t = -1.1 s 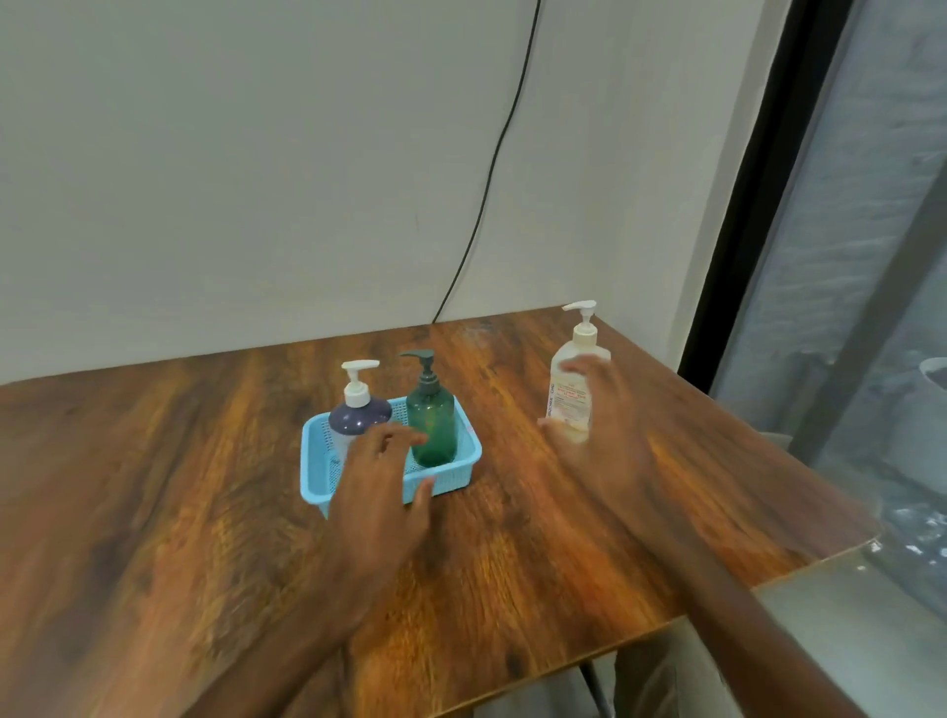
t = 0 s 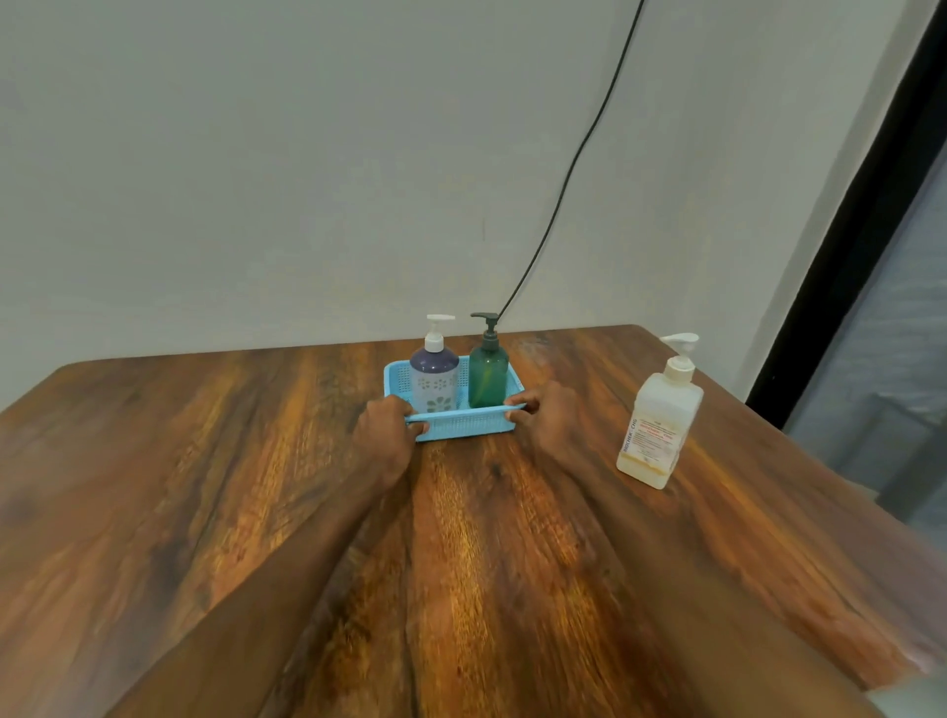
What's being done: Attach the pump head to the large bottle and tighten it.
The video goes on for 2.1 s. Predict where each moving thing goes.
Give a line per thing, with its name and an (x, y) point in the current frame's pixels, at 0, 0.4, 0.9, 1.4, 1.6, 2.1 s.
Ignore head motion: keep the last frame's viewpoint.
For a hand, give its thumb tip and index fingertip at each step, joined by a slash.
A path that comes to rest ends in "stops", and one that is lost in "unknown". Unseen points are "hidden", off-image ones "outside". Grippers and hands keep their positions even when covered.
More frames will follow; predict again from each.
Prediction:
large translucent white pump bottle: (658, 423) (658, 423) (658, 423) (663, 368) (660, 333) (651, 340)
left hand: (428, 426)/(412, 413) (448, 418)/(431, 382) (627, 432)/(616, 431) (609, 437)/(597, 422) (623, 425)/(598, 401) (621, 423)/(593, 392)
right hand: (507, 412)/(510, 400) (540, 425)/(542, 400) (678, 444)/(735, 394) (658, 377)/(683, 349) (651, 340)/(679, 311) (640, 342)/(672, 323)

